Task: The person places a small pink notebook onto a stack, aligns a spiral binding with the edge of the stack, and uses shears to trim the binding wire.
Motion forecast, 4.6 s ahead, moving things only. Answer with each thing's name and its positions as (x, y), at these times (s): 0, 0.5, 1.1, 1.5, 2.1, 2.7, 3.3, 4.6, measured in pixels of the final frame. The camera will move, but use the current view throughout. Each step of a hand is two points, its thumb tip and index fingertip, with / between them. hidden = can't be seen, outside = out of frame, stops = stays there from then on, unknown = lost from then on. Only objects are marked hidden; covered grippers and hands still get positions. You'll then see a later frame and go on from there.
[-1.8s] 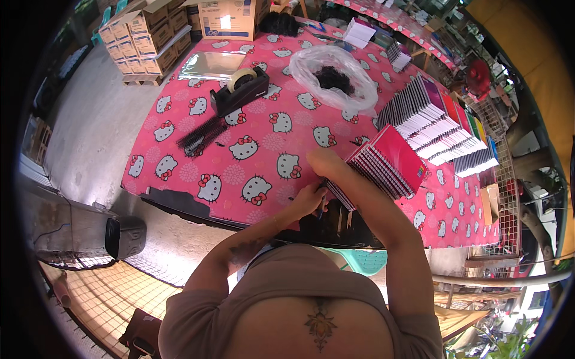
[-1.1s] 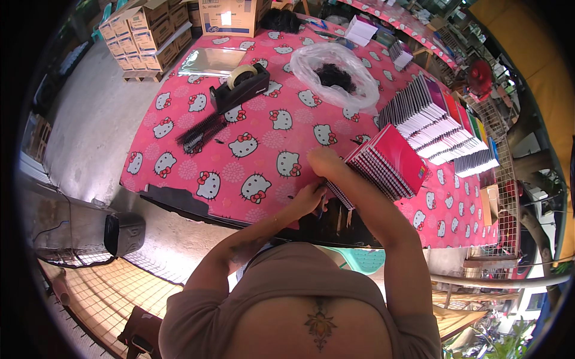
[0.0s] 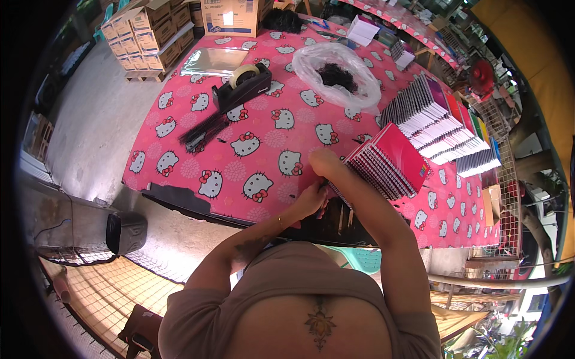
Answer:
blue-handled wire shears: (321, 205) (320, 205) (321, 203) (321, 203) (288, 188) (317, 154) (350, 172) (347, 166)
left hand: (326, 190)/(329, 189) (325, 188)/(327, 195) (324, 186)/(327, 193) (327, 187)/(328, 194) (288, 191)/(286, 192) (308, 159)/(314, 155) (341, 168)/(349, 163) (342, 171)/(345, 162)
right hand: (315, 164)/(315, 164) (313, 165)/(312, 165) (313, 165)/(313, 165) (311, 166)/(311, 164) (384, 68)/(383, 68) (398, 133)/(389, 96) (375, 168)/(373, 139) (375, 168)/(372, 138)

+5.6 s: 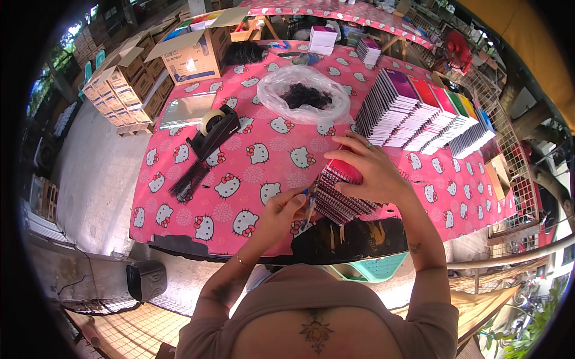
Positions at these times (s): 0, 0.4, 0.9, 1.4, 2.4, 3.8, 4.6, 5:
blue-handled wire shears: (311, 197) (305, 197) (313, 203) (315, 206) (311, 207) (308, 209) (304, 207) (303, 212)
left hand: (302, 196)/(311, 190) (304, 196)/(307, 188) (304, 198)/(315, 198) (304, 200)/(317, 204) (306, 203)/(314, 203) (302, 204)/(310, 204) (305, 208)/(301, 202) (298, 204)/(304, 212)

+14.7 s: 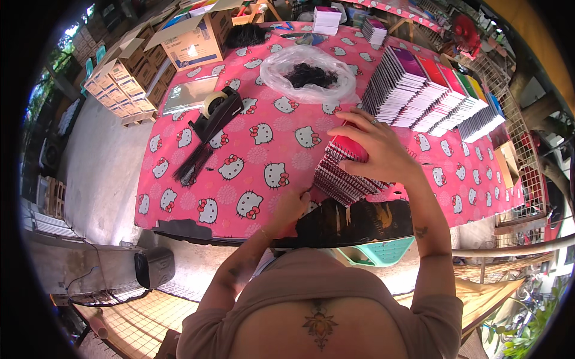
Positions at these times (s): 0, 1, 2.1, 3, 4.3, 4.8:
blue-handled wire shears: (305, 193) (284, 182) (275, 188) stops
stack of pink spiral notebooks: (349, 169) (349, 169) (339, 147) (341, 148) (346, 151) (346, 151)
left hand: (308, 195)/(308, 194) (285, 191)/(281, 176) (303, 160)/(305, 160) (295, 121)/(307, 119) (285, 204)/(274, 182) (286, 205)/(276, 183)
right hand: (345, 166)/(334, 134) (407, 102)/(383, 87) (355, 170)/(357, 159) (379, 160)/(377, 154) (355, 186)/(352, 181) (350, 197)/(352, 196)

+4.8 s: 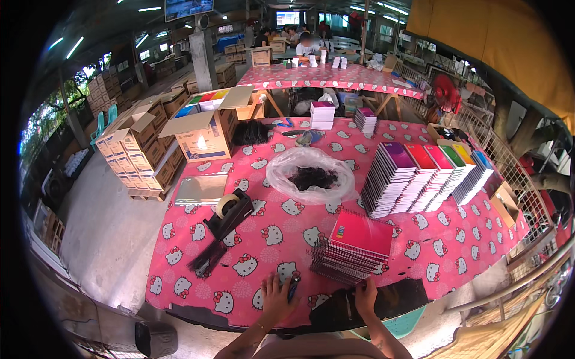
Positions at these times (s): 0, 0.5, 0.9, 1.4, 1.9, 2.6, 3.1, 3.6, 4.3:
blue-handled wire shears: (293, 286) (293, 286) (293, 286) (293, 286) (284, 279) (292, 282) (302, 284) (323, 285) (328, 276)
left hand: (300, 297)/(289, 278) (300, 297)/(290, 279) (300, 297)/(290, 279) (300, 297)/(290, 279) (285, 286)/(279, 275) (284, 271)/(291, 267) (296, 274)/(302, 271) (317, 266)/(324, 262) (326, 259)/(333, 255)
right hand: (359, 285)/(361, 284) (360, 285)/(362, 284) (360, 285)/(362, 284) (360, 285)/(362, 283) (365, 279)/(364, 275) (378, 220)/(363, 189) (327, 243)/(318, 236) (320, 240)/(318, 234) (316, 234)/(317, 231)

